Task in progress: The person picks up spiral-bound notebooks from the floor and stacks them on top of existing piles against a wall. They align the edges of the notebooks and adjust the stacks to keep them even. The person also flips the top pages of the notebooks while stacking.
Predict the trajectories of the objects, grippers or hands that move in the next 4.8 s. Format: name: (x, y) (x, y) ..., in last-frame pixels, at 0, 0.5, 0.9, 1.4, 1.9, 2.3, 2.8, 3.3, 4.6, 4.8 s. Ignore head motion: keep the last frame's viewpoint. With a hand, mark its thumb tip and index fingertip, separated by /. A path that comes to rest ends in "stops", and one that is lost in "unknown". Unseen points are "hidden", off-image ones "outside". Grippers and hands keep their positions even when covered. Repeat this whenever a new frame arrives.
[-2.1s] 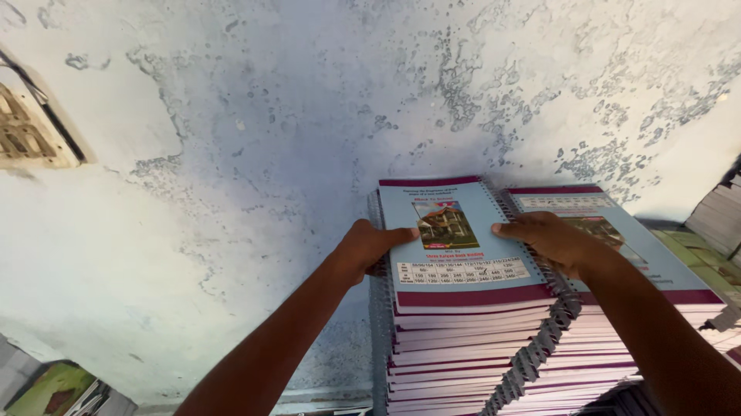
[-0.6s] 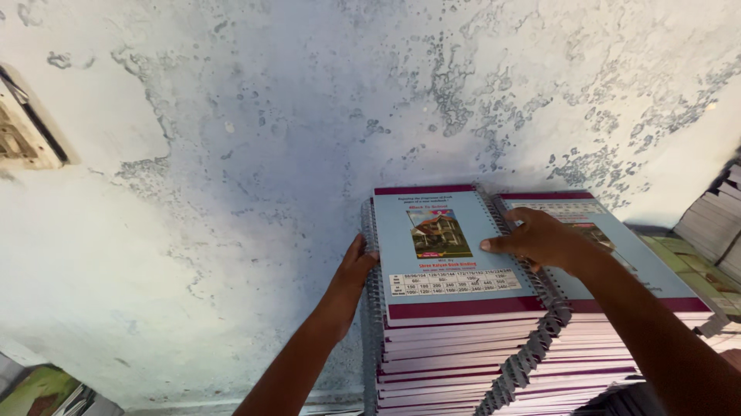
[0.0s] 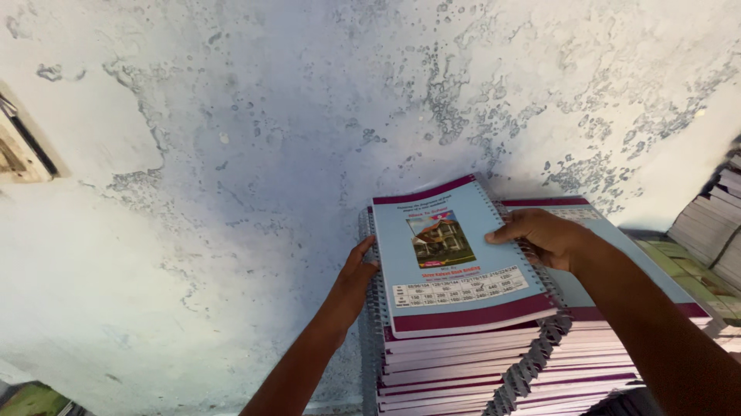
light blue spiral notebook with maroon bands: (448, 248) (465, 246) (520, 240) (595, 243) (584, 248) (582, 253) (586, 249) (591, 242) stops
left hand: (377, 261)/(370, 238) (388, 265)/(373, 237) (385, 265)/(371, 237) (384, 265)/(370, 238) (383, 266)/(367, 236) (383, 265)/(368, 234) (415, 267)/(416, 235) (523, 307)/(519, 268) (576, 329)/(558, 268) (577, 331)/(558, 268)
right hand: (491, 235)/(487, 238) (506, 225)/(502, 229) (562, 221)/(560, 223) (641, 226)/(652, 230) (629, 242)/(631, 250) (617, 252)/(616, 249) (562, 241)/(565, 216) (538, 247)/(529, 229) (550, 235)/(546, 223) (547, 237)/(544, 225)

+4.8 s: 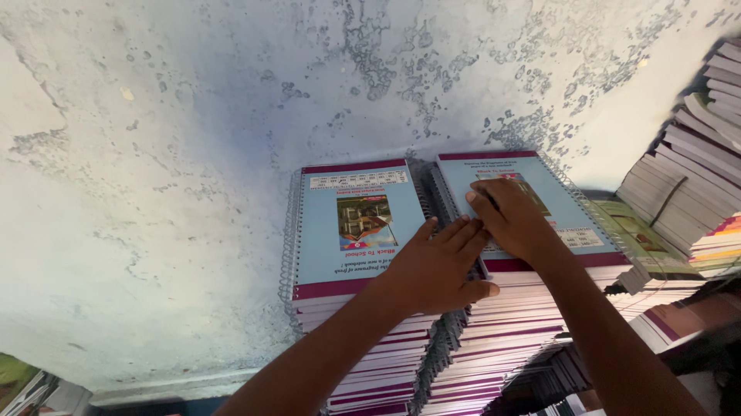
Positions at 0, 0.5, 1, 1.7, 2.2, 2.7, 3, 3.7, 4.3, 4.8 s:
left hand: (494, 290)/(484, 228) (494, 294)/(477, 233) (398, 261)/(387, 239) (377, 259)/(367, 251) (379, 265)/(362, 250) (359, 304)/(360, 257) (352, 311)/(359, 260) (290, 335)/(281, 264) (284, 348)/(285, 305) (281, 352)/(289, 299)
right hand: (473, 198)/(476, 186) (472, 198)/(473, 194) (428, 250)/(427, 219) (400, 282)/(404, 259) (399, 285)/(401, 264) (399, 286)/(402, 264) (400, 289)/(402, 266) (395, 291)/(399, 265) (358, 323)/(360, 298) (354, 333)/(350, 303)

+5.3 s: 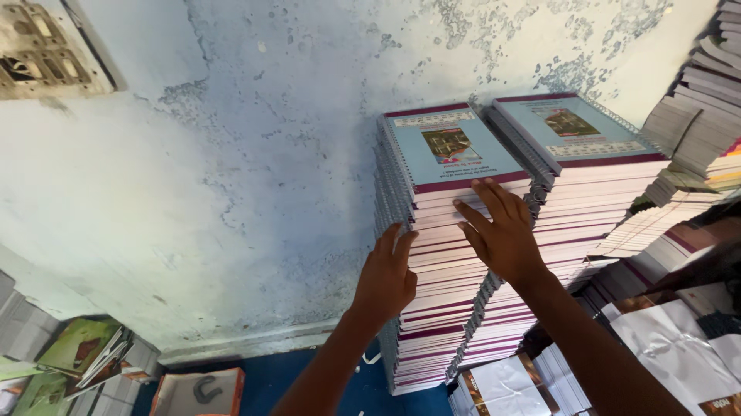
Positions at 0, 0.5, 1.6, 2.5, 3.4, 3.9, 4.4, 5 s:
left hand: (406, 271)/(411, 233) (411, 294)/(416, 258) (396, 286)/(413, 237) (393, 297)/(408, 250) (390, 300)/(411, 259) (384, 298)/(411, 259) (384, 309)/(407, 274) (391, 310)/(410, 268)
right hand: (462, 226)/(459, 203) (467, 218)/(458, 203) (465, 223)/(460, 204) (448, 254)/(431, 236) (447, 268)/(427, 247) (445, 283)/(426, 260) (448, 280)/(427, 261) (453, 280)/(426, 260)

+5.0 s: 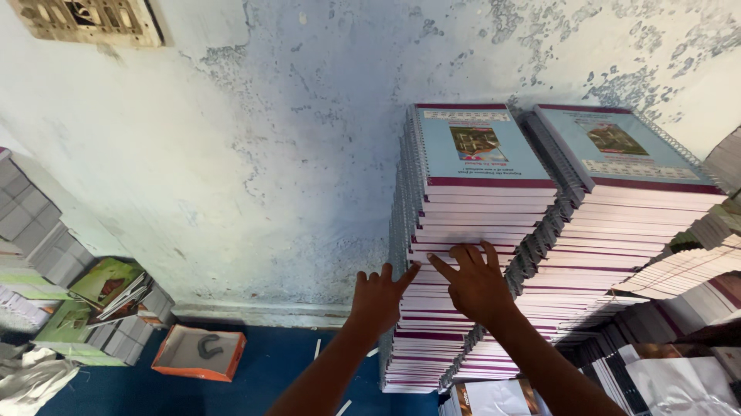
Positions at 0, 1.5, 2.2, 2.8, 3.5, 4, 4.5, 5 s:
left hand: (391, 299)/(417, 261) (384, 295)/(418, 263) (381, 295)/(413, 278) (386, 273)/(415, 259) (388, 268)/(415, 245) (392, 267)/(414, 240) (380, 276)/(410, 262) (382, 273)/(409, 257)
right hand: (457, 281)/(432, 256) (448, 294)/(436, 268) (448, 294)/(435, 273) (452, 276)/(439, 257) (438, 288)/(428, 273) (433, 284)/(428, 265) stops

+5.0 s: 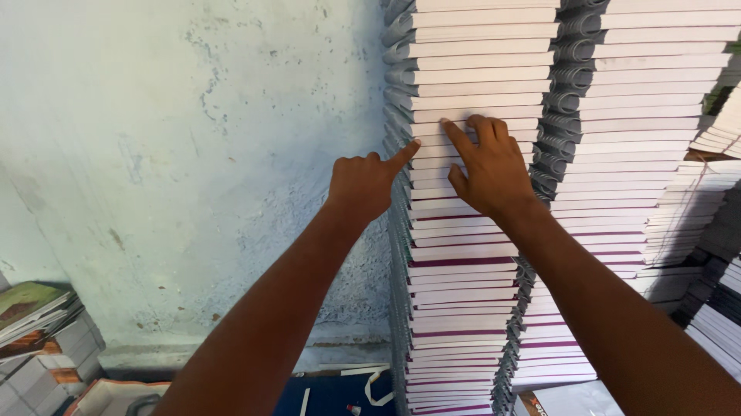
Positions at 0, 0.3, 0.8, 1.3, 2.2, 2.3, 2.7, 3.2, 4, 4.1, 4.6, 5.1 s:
left hand: (378, 181)/(415, 140) (381, 177)/(413, 135) (381, 180)/(414, 133) (385, 211)/(424, 168) (381, 212)/(416, 177) (382, 211)/(416, 176) (383, 209)/(416, 171) (385, 218)/(418, 173) (378, 249)/(417, 216) (379, 250)/(416, 217) (382, 247)/(417, 214) (381, 248)/(417, 211)
right hand: (455, 168)/(446, 120) (449, 190)/(431, 152) (451, 196)/(436, 161) (460, 199)/(436, 162) (458, 210)/(437, 163) (459, 216)/(436, 169) (463, 229)/(435, 193) (468, 232)/(441, 193) (469, 244)/(441, 196) (469, 245)/(441, 196) (460, 268)/(432, 224) (462, 271)/(436, 230)

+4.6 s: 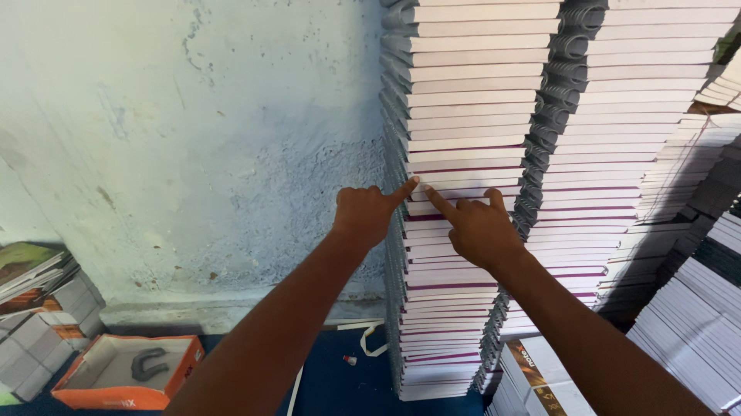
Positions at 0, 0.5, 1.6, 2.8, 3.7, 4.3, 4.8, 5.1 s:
left hand: (380, 211)/(415, 178) (379, 212)/(415, 174) (383, 242)/(410, 210) (379, 241)/(406, 203) (383, 273)/(412, 241) (384, 277)/(406, 233) (393, 276)/(409, 230) (393, 280)/(407, 232)
right hand: (456, 230)/(430, 187) (459, 233)/(434, 193) (460, 235)/(431, 194) (455, 271)/(428, 227) (456, 269)/(429, 226) (449, 267)/(427, 221) (438, 265)/(428, 219) (435, 267)/(428, 222)

